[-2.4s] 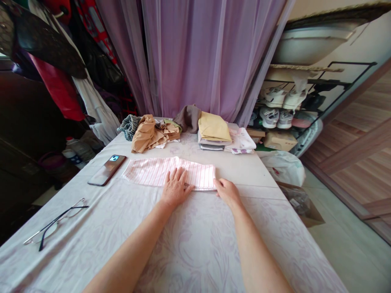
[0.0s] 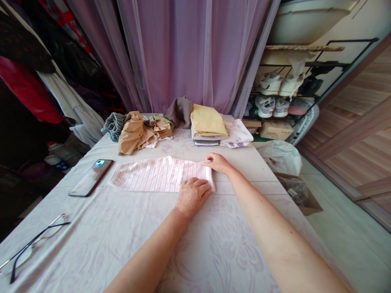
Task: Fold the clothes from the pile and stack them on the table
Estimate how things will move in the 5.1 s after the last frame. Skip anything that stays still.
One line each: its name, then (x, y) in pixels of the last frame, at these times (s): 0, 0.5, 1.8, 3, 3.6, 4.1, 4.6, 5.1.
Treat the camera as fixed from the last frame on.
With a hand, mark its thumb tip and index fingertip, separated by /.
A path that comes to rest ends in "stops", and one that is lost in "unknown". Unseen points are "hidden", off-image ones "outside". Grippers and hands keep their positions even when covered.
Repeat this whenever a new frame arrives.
pink and white striped garment: (162, 175) (162, 174) (161, 176) (160, 176) (150, 171) (146, 173) (144, 175) (143, 175)
left hand: (210, 190)/(211, 188) (211, 195)/(212, 187) (207, 191)/(211, 188) (195, 174)/(196, 175) (133, 167)/(134, 167) (128, 168)/(125, 174) (121, 175)/(117, 177) (124, 175)/(121, 176)
right hand: (202, 164)/(206, 163) (205, 167)/(206, 159) (211, 172)/(213, 176) (218, 171)/(210, 173) (210, 177)/(206, 179) (207, 179)/(205, 181) (192, 179)/(191, 179) (160, 176)/(169, 160)

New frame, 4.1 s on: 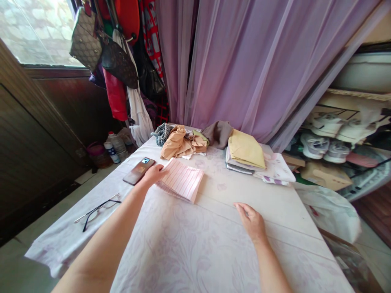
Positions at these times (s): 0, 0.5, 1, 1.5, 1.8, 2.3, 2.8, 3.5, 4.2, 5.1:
pink and white striped garment: (180, 180) (176, 180) (176, 180) (207, 191) (208, 191) (209, 190) (207, 191) (215, 191) (233, 192) (255, 133)
left hand: (167, 171)/(164, 175) (159, 175)/(155, 174) (162, 175)/(159, 175) (194, 175)/(196, 167) (207, 186)/(204, 174) (198, 182)/(198, 173) (190, 179)/(185, 177) (204, 173)/(200, 169) (222, 181)/(219, 171) (190, 176)/(192, 176)
right hand: (237, 205)/(233, 206) (221, 199)/(218, 199) (191, 186)/(200, 174) (224, 200)/(225, 194) (212, 196)/(213, 184) (217, 194)/(217, 184) (223, 192)/(226, 189) (228, 192)/(232, 184) (230, 188)/(229, 179) (256, 130)/(257, 130)

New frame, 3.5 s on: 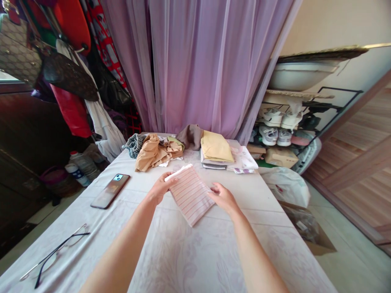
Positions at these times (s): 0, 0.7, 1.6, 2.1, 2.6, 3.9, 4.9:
pink and white striped garment: (191, 195) (200, 193) (220, 136) (218, 143) stops
taupe trousers with flower pocket: (190, 136) (190, 136) (190, 136) (190, 136) (190, 136) (190, 136) (185, 150)
left hand: (180, 179)/(177, 175) (195, 183)/(194, 174) (169, 184)/(172, 184) (169, 184)/(172, 184) (169, 184)/(172, 184) (170, 184)/(172, 185) (159, 178)/(157, 174)
right hand: (207, 192)/(210, 183) (205, 188)/(204, 180) (221, 130)/(223, 130) (218, 138)/(219, 137) (206, 140)/(212, 139) (205, 141)/(208, 137) (171, 172)/(169, 174)

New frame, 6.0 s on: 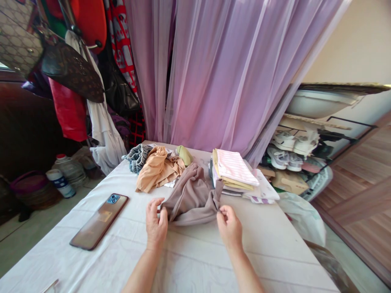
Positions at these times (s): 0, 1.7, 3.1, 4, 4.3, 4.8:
taupe trousers with flower pocket: (192, 198) (192, 213) (191, 208) (199, 138) (201, 198) (198, 221)
right hand: (220, 212)/(219, 210) (201, 204)/(203, 206) (198, 179)/(197, 179) (286, 140)/(291, 138) (290, 194)/(290, 195) (264, 222)/(267, 219)

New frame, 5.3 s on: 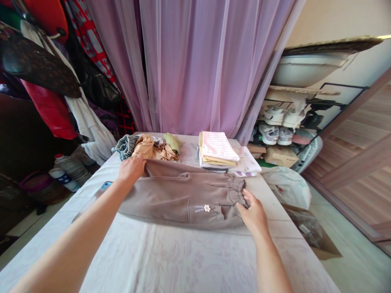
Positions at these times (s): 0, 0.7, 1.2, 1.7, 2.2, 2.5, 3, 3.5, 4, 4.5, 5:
left hand: (144, 160)/(142, 161) (156, 215)/(156, 208) (133, 207)/(145, 203) (127, 202)/(140, 192) (132, 214)/(139, 211) (133, 215)/(137, 213) (124, 186)/(127, 184) (136, 187)/(131, 192) (141, 202)/(138, 203) (136, 233)/(137, 232) (137, 230)/(136, 234)
right hand: (238, 202)/(243, 190) (242, 203)/(244, 198) (244, 206)/(246, 198) (248, 208)/(249, 201) (247, 214)/(243, 211) (237, 232)/(235, 230) (252, 203)/(250, 201) (245, 197)/(239, 195) (246, 197)/(242, 196) (243, 198)/(241, 196) (243, 199)/(241, 197)

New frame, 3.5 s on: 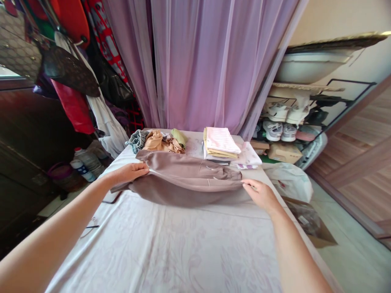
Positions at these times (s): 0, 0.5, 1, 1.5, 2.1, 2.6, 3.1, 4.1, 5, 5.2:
taupe trousers with flower pocket: (189, 181) (193, 183) (193, 184) (193, 184) (190, 181) (193, 181) (190, 179) (192, 177) (195, 200) (194, 199)
left hand: (150, 172)/(145, 177) (154, 185)/(150, 187) (149, 210)/(150, 210) (150, 208)/(150, 211) (144, 183)/(143, 186) (148, 159)/(146, 162) (149, 166)/(148, 168) (150, 158)/(144, 159) (158, 181)/(151, 183) (149, 174)/(145, 181)
right hand: (244, 184)/(239, 183) (245, 184)/(242, 184) (243, 187)/(241, 186) (243, 187)/(241, 187) (244, 187)/(242, 187) (241, 187)/(239, 185) (236, 182)/(235, 182) (231, 172)/(229, 169) (235, 184)/(229, 179) (224, 180)/(217, 178)

